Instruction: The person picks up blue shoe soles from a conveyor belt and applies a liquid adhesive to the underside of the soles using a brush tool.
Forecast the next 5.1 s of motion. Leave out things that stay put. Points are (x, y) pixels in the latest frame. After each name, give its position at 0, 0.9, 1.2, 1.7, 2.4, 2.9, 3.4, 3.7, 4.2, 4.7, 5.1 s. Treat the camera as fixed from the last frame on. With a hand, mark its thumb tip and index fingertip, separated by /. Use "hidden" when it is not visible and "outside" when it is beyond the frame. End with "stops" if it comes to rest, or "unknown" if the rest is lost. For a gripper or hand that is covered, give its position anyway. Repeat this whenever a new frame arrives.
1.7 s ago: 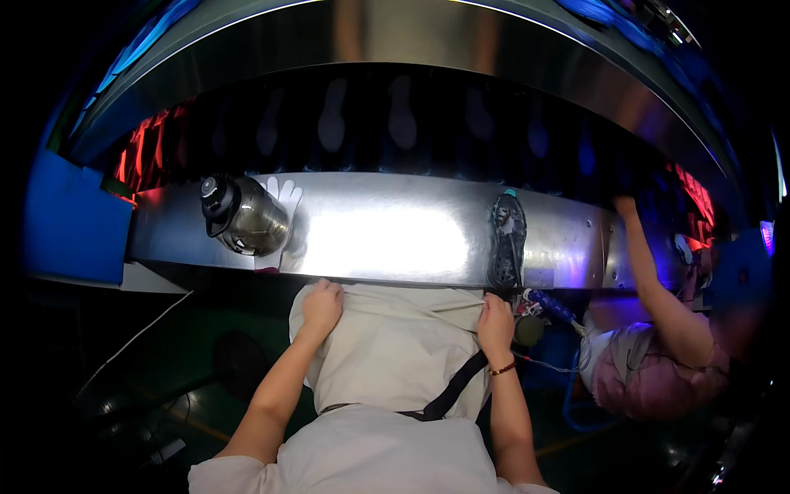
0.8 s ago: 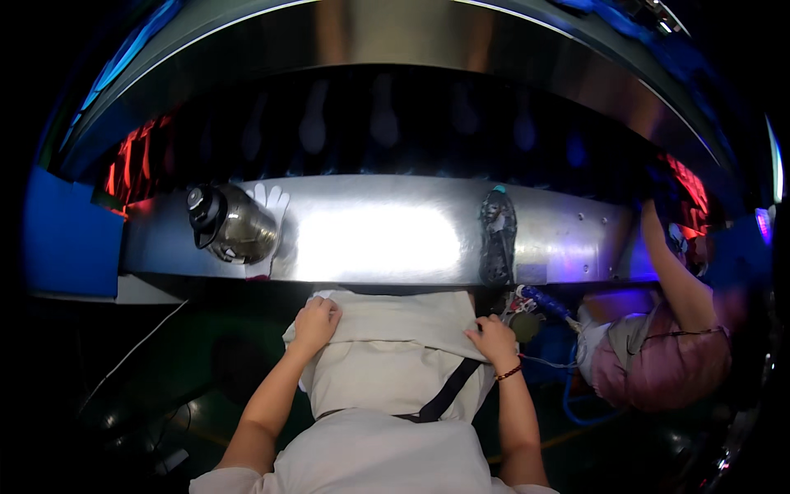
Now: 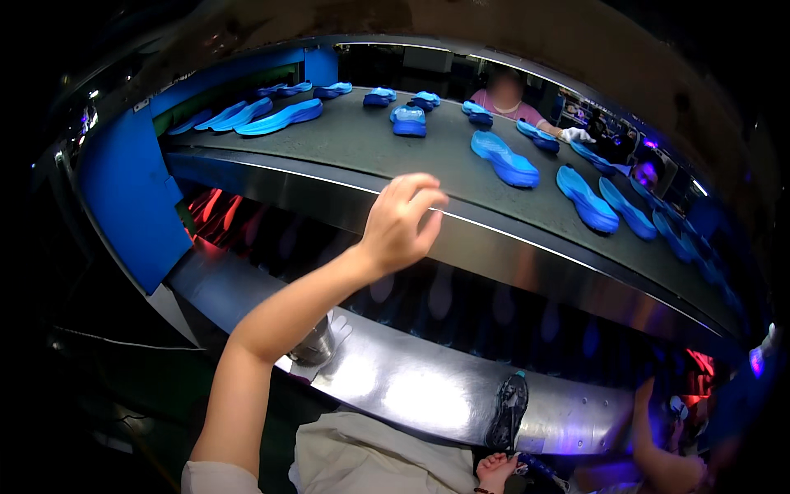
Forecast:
blue shoe sole: (409, 119) (410, 112) (418, 115) (455, 142) (479, 160) (480, 161) (479, 161) (475, 157) (489, 160) (486, 157) (505, 170)
left hand: (434, 213)/(440, 202) (419, 135)/(410, 109) (423, 131)/(407, 116) (478, 170)/(489, 159) (529, 193)/(528, 181) (528, 192)/(528, 181) (528, 191)/(527, 180) (528, 188)/(526, 181) (536, 194)/(533, 187) (533, 188)/(535, 182) (511, 200)/(514, 183)
right hand: (520, 455)/(504, 456) (553, 262)/(565, 241) (554, 264)/(565, 244) (554, 262)/(566, 245) (648, 233)/(683, 221) (638, 242)/(664, 205) (583, 231)/(598, 192) (622, 225)/(655, 201) (627, 243)/(660, 222) (630, 241)/(666, 223) (628, 240)/(626, 233)

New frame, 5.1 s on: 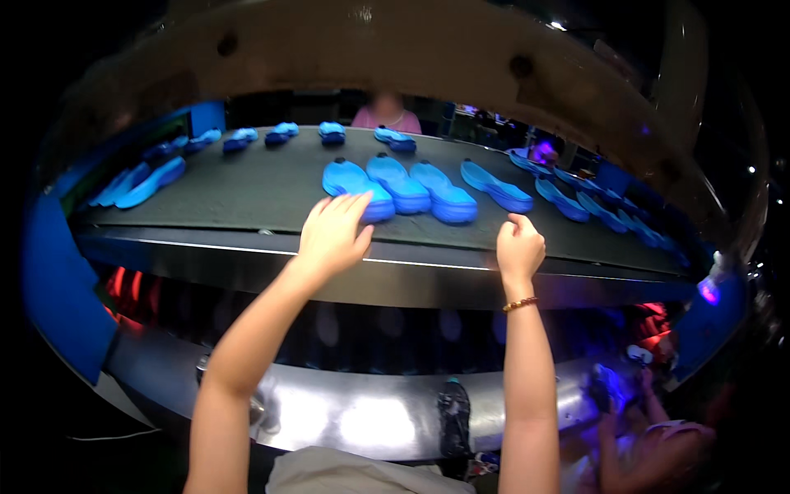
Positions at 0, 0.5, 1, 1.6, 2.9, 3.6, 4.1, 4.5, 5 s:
blue shoe sole: (357, 189) (357, 189) (357, 189) (333, 188) (311, 444) (323, 443) (316, 437) (308, 424) (303, 420)
blue shoe sole: (397, 183) (396, 180) (479, 183) (468, 181) stops
blue shoe sole: (443, 191) (434, 183) (513, 198) stops
blue shoe sole: (496, 185) (496, 185) (538, 197) stops
black glue brush with hose: hidden hidden hidden hidden (463, 455) (479, 412) (492, 413) (488, 408) (482, 424)
left hand: (366, 219)/(367, 200) (344, 235)/(347, 234) (336, 234)/(341, 235) (306, 215)/(311, 215) (298, 459)/(322, 446) (318, 450)/(338, 447) (313, 445)/(335, 436) (304, 436)/(323, 428) (258, 411)/(307, 406)
right hand: (512, 223)/(510, 217) (402, 212)/(413, 190) (477, 205)/(496, 196) (337, 219)/(350, 191) (472, 449)/(451, 455) (463, 401)/(464, 400) (480, 401)/(479, 399) (476, 398)/(475, 394) (470, 416)/(471, 408)

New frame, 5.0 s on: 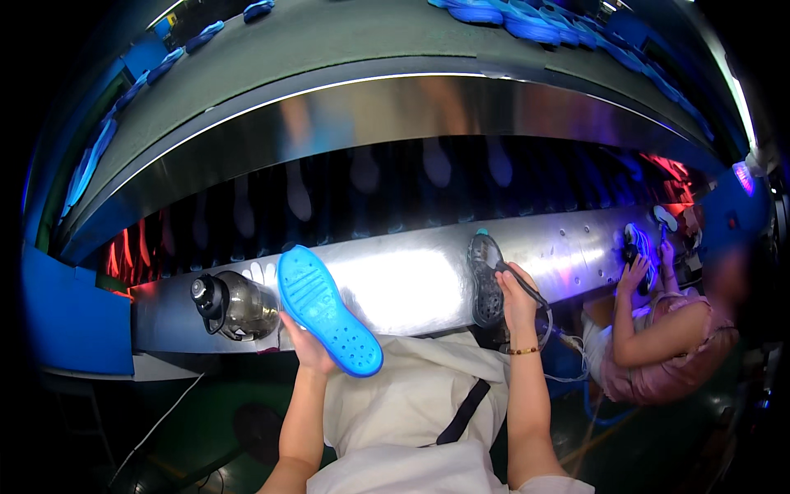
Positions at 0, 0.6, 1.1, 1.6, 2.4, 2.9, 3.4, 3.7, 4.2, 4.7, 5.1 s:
blue shoe sole: (327, 310) (368, 306) (394, 295) (410, 312) (367, 298) (396, 317) (400, 312) (380, 294) (329, 282) (328, 272) (406, 262)
black glue brush with hose: (521, 283) (542, 266) (512, 299) (458, 274) (430, 357) (429, 331) (447, 337) (448, 348) (459, 342) (459, 356) (451, 372)
left hand: (279, 316)/(328, 293) (325, 296)/(382, 291) (345, 284)/(406, 277) (360, 292)/(429, 288) (315, 287)/(379, 273) (332, 290)/(399, 280) (333, 284)/(411, 274) (308, 281)/(402, 265) (259, 294)/(346, 252) (254, 279)/(357, 247) (348, 309)/(394, 281)
right hand: (507, 274)/(508, 264) (526, 265)/(526, 251) (497, 306)/(497, 287) (456, 277)/(449, 263) (416, 361)/(411, 348) (415, 340)/(403, 325) (433, 347)/(427, 330) (437, 360)/(429, 342) (445, 355)/(440, 336) (462, 366)/(452, 353) (442, 386)/(432, 370)

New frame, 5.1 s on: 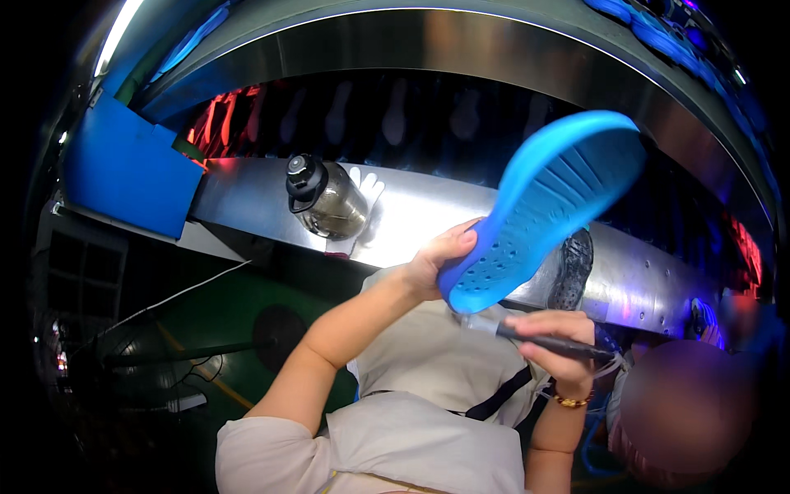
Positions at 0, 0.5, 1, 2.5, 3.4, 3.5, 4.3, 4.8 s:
blue shoe sole: (538, 210) (520, 304) (504, 280) (443, 231) (508, 182) (511, 183) (507, 293) (488, 275)
black glue brush with hose: (533, 337) (543, 355) (577, 334) (515, 357) (539, 321) (544, 310) (529, 347) (566, 329)
left hand: (468, 232)/(514, 226) (506, 275)/(514, 295) (474, 240)/(494, 264) (381, 170)/(470, 170) (447, 194)/(500, 190) (446, 193)/(500, 190) (503, 260)/(509, 280) (473, 253)/(486, 264)
right hand: (518, 348)/(517, 327) (532, 365)/(527, 350) (566, 344)/(568, 328) (507, 339)/(507, 320) (513, 334)/(516, 313) (519, 326)/(522, 306) (518, 354)/(510, 343) (546, 340)/(542, 317)

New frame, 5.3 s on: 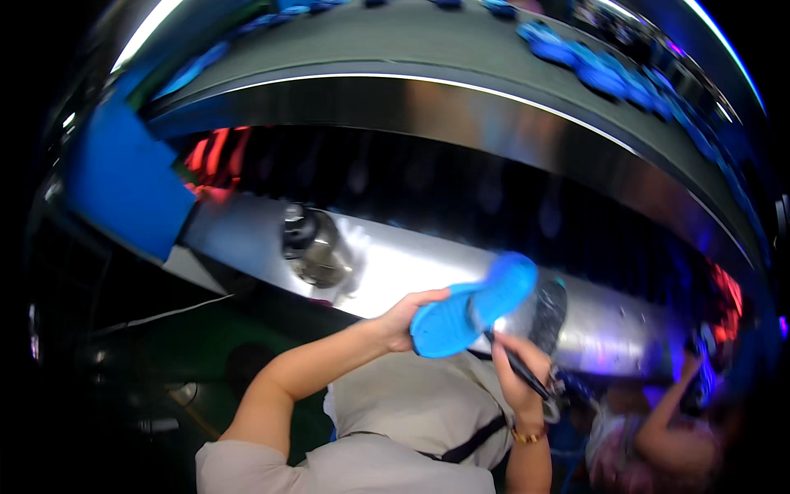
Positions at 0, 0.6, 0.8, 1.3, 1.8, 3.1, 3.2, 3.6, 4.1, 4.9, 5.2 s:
blue shoe sole: (474, 306) (257, 36) (230, 51) stops
blue shoe sole: (548, 44) (548, 44) (548, 44) (548, 44) (546, 47) (558, 70) (552, 66) (516, 94) (461, 295) (477, 341) (458, 299)
black glue brush with hose: (512, 359) (587, 362) (574, 350) (582, 361) (571, 356) (570, 342) (570, 340) (572, 348) (579, 380) (534, 310) (487, 368)
left hand: (451, 291)/(475, 303) (214, 99)/(260, 59) (277, 41)/(303, 38) (548, 56)/(530, 9) (552, 57)/(530, 50) (555, 66)/(535, 62) (552, 64)/(534, 61) (460, 90)/(459, 83) (434, 295)/(479, 286) (444, 301)/(503, 322) (422, 271)/(478, 285)
right hand: (503, 348)/(507, 334) (601, 360)/(588, 347) (588, 352)/(580, 342) (592, 360)/(585, 352) (581, 354)/(573, 348) (576, 335)/(568, 327) (576, 335)/(569, 327) (579, 343)/(572, 337) (582, 374)/(579, 362) (523, 309)/(524, 297) (474, 362)/(478, 348)

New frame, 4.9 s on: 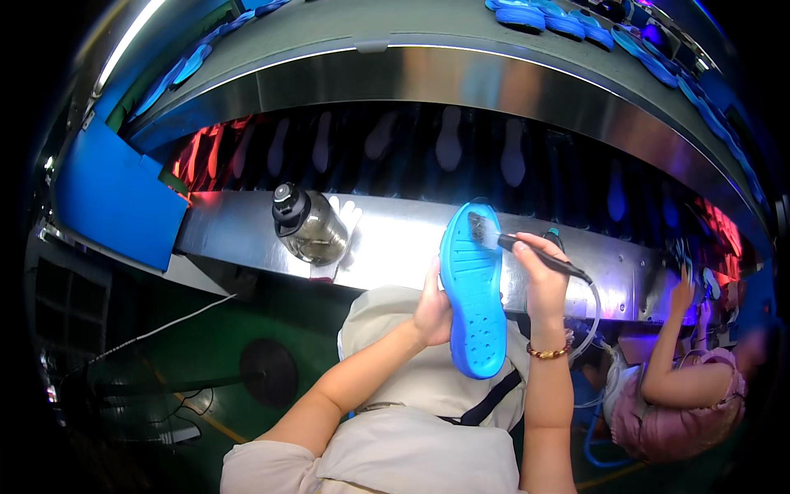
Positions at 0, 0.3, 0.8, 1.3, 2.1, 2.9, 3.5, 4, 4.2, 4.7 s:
blue shoe sole: (474, 289) (447, 251) (482, 283) (481, 253) (449, 203) (511, 292) (481, 271) (472, 265) (455, 254) (450, 216)
black glue brush with hose: (526, 249) (488, 313) (520, 306) (529, 311) (525, 322) (540, 329) (551, 320) (507, 304) (512, 335) (511, 336)
left hand: (435, 255)/(497, 268) (409, 229)/(467, 235) (435, 239)/(496, 252) (428, 218)/(506, 234) (382, 185)/(477, 186) (491, 261)/(500, 279) (444, 228)/(468, 251) (432, 217)/(492, 231) (411, 209)/(478, 219) (391, 173)/(474, 180)
right hand: (514, 249)/(513, 237) (473, 308)/(475, 293) (513, 301)/(509, 283) (523, 318)/(521, 300) (522, 324)/(521, 307) (529, 348)/(525, 332) (543, 333)/(542, 313) (498, 306)/(500, 293) (501, 331)/(501, 314) (504, 340)/(502, 321)

